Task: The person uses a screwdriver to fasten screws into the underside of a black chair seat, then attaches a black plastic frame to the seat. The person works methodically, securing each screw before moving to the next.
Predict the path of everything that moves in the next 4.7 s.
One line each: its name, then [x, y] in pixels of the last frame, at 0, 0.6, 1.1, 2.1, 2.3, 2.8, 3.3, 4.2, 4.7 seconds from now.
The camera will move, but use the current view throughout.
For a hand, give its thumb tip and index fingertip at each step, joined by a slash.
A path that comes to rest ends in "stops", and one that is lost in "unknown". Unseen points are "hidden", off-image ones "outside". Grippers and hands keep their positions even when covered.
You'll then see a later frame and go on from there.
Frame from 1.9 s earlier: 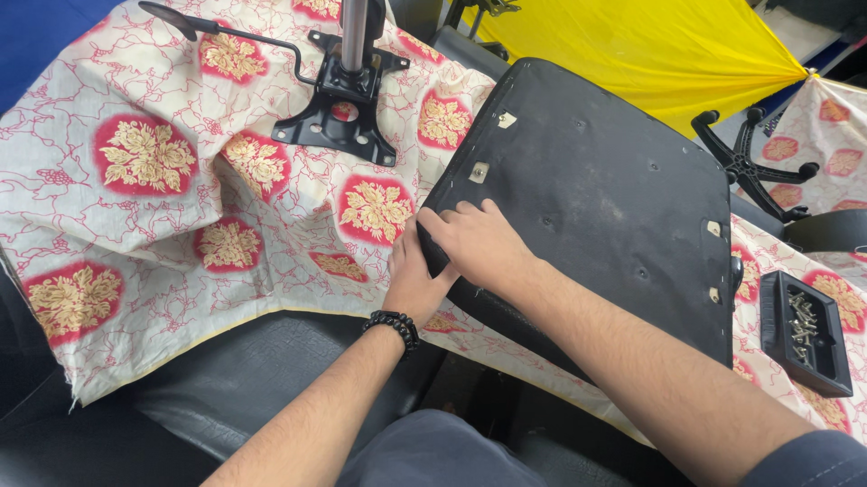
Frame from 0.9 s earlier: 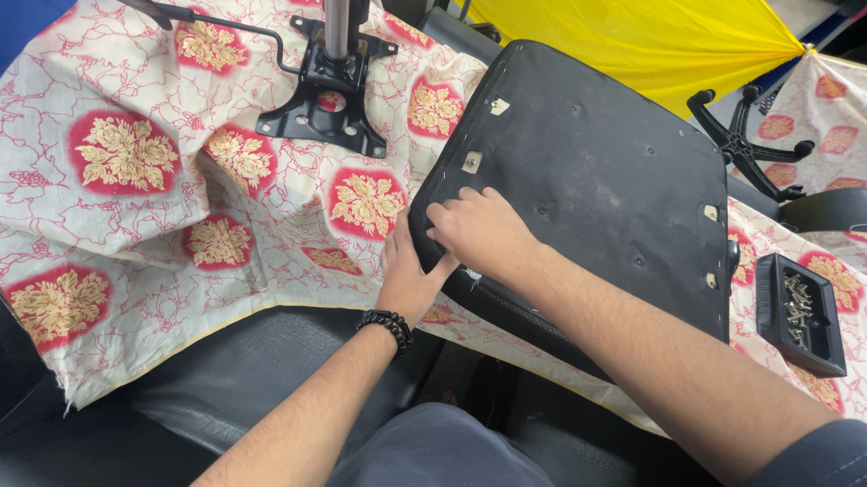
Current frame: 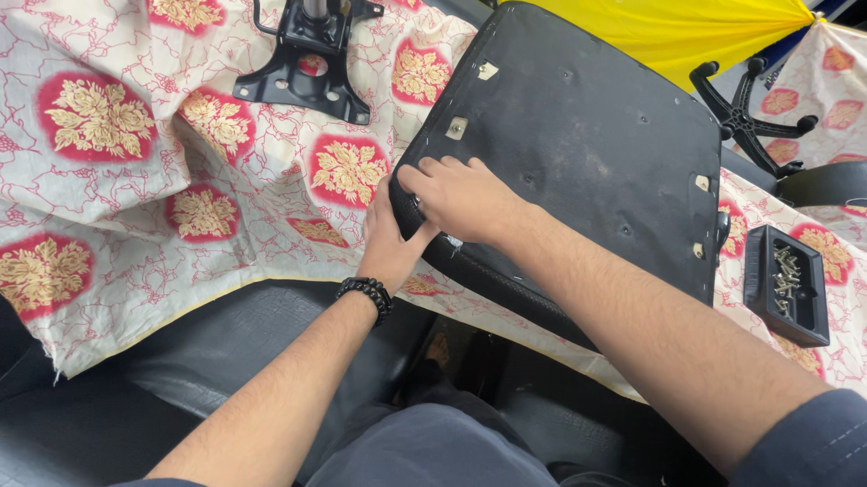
right hand: [422, 206]/[413, 184] [418, 199]/[429, 186] [416, 208]/[407, 172] [421, 216]/[403, 190] [417, 201]/[436, 189] [418, 198]/[409, 179] [411, 211]/[395, 182] [402, 205]/[417, 189] [412, 212]/[402, 184]

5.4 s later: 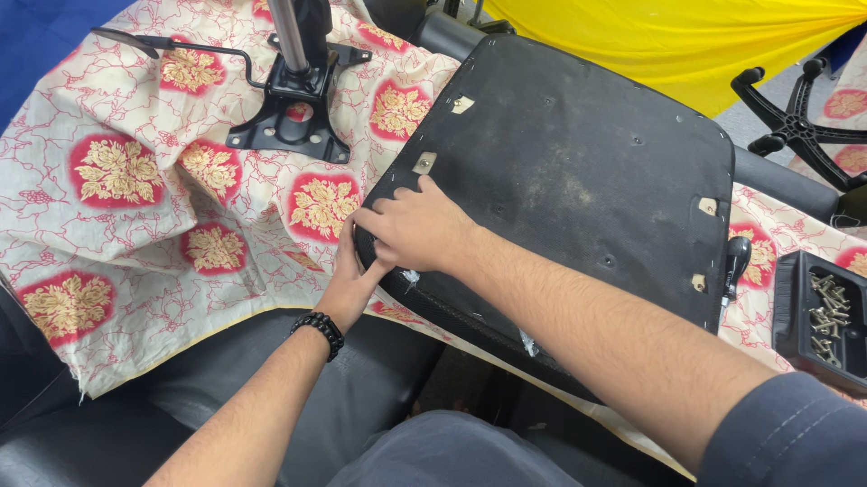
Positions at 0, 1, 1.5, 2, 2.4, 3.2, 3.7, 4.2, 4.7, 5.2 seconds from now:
left hand: [396, 254]/[349, 209] [398, 253]/[359, 208] [400, 251]/[363, 208] [397, 250]/[362, 208] [398, 248]/[363, 208] [395, 246]/[355, 204] [395, 248]/[354, 205] [395, 246]/[356, 209] [399, 249]/[365, 211] [399, 247]/[366, 213]
right hand: [384, 249]/[365, 217] [384, 251]/[360, 223] [384, 253]/[359, 225] [388, 245]/[356, 222] [392, 244]/[363, 222] [379, 240]/[370, 216] [378, 238]/[372, 207] [376, 231]/[385, 213] [383, 244]/[363, 232] [390, 243]/[358, 231]

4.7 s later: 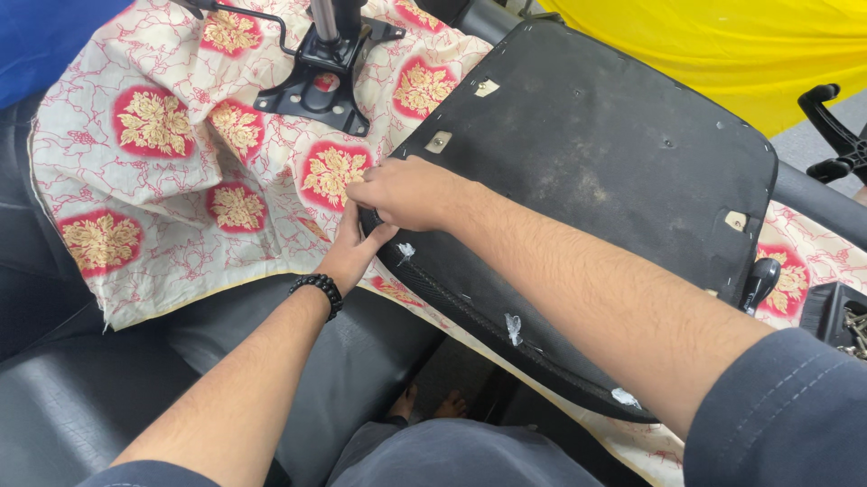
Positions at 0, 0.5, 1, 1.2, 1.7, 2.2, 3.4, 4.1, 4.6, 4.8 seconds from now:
small metal screw: hidden hidden hidden hidden hidden hidden hidden [509, 174] outside [856, 364]
left hand: [397, 226]/[371, 185] [396, 223]/[372, 187] [399, 228]/[363, 181] [398, 227]/[367, 184] [396, 228]/[360, 183] [398, 228]/[361, 183] [400, 221]/[363, 178] [448, 199]/[442, 172] [670, 317]/[674, 308] [714, 333]/[724, 323]
right hand: [378, 217]/[360, 202] [387, 217]/[356, 201] [365, 206]/[380, 192] [387, 222]/[362, 196] [369, 208]/[384, 193] [379, 211]/[383, 194] [393, 213]/[368, 201] [515, 179]/[516, 169] outside [862, 375]/outside

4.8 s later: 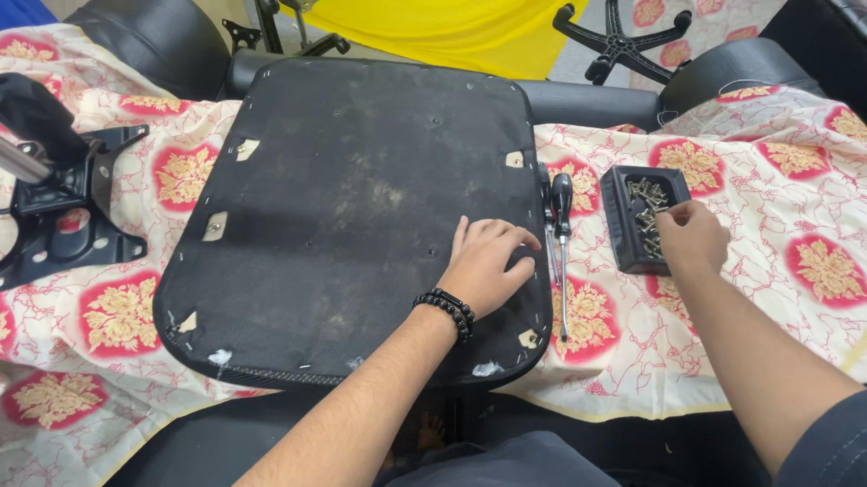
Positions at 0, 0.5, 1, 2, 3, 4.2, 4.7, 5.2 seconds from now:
black-handled screwdriver: [562, 234] [576, 230] [567, 180] [89, 131] [4, 118] outside outside outside
left hand: [528, 263]/[533, 249] [430, 220]/[433, 206] [243, 221]/[235, 203] [202, 244]/[199, 228] [216, 234]/[212, 228] [224, 232]/[214, 230] [228, 237]/[218, 221] [230, 237]/[214, 213]
right hand: [668, 216]/[676, 217] [558, 224]/[576, 220] [573, 170]/[572, 179] [227, 111]/[249, 112] [171, 113]/[200, 109] [111, 137]/[115, 128] [140, 113]/[143, 115] [159, 99]/[156, 94]

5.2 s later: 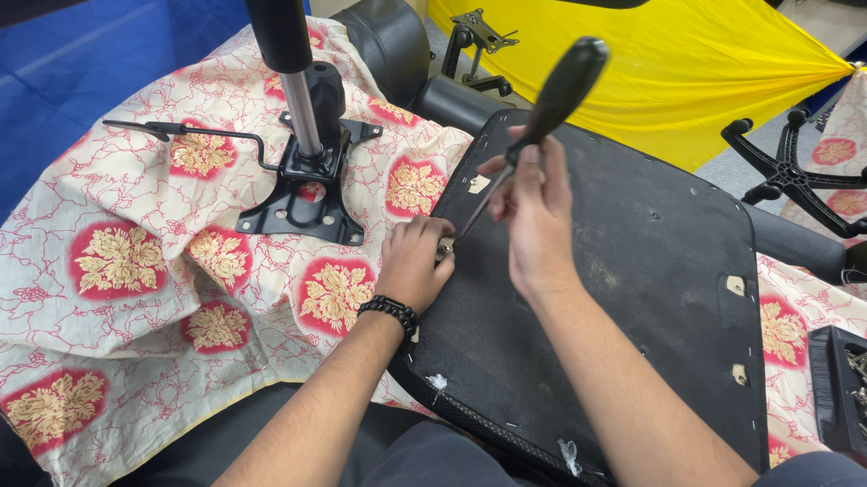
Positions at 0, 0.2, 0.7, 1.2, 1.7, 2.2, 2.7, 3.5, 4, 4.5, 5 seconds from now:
black-handled screwdriver: [522, 149] [580, 158] [661, 210] [687, 245] [705, 268] [682, 270] [671, 267] [653, 259] [665, 268] [806, 325] [772, 360]
left hand: [450, 257]/[447, 231] [449, 252]/[454, 228] [448, 259]/[454, 230] [450, 254]/[450, 224] [448, 256]/[439, 248] [446, 259]/[426, 256] [446, 255]/[436, 236] [448, 258]/[432, 250] [451, 254]/[441, 223] [453, 262]/[455, 230] [451, 248]/[445, 224]
right hand: [531, 147]/[513, 136] [595, 142]/[572, 137] [668, 192]/[644, 193] [683, 226]/[662, 227] [700, 240]/[680, 244] [678, 242]/[666, 248] [672, 241]/[661, 247] [655, 232]/[642, 239] [664, 246]/[668, 253] [787, 310]/[798, 310] [748, 353]/[771, 351]

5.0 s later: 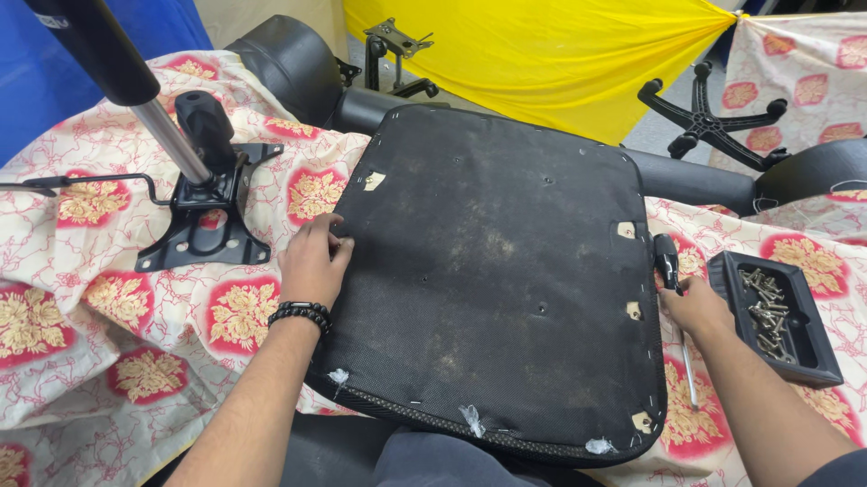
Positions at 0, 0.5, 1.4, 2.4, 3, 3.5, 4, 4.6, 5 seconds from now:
small metal screw: [340, 249] [338, 246] hidden [330, 242] [322, 245] [323, 246] [325, 246] hidden hidden
left hand: [348, 244]/[338, 222] [337, 251]/[336, 243] [302, 246]/[307, 238] stops
right hand: [660, 293]/[682, 288] [409, 231]/[412, 232] [324, 245]/[323, 228] [335, 244]/[327, 224] [323, 248]/[299, 237] [334, 243]/[330, 227] [329, 249]/[306, 234] [335, 250]/[318, 236] [327, 251]/[307, 229]

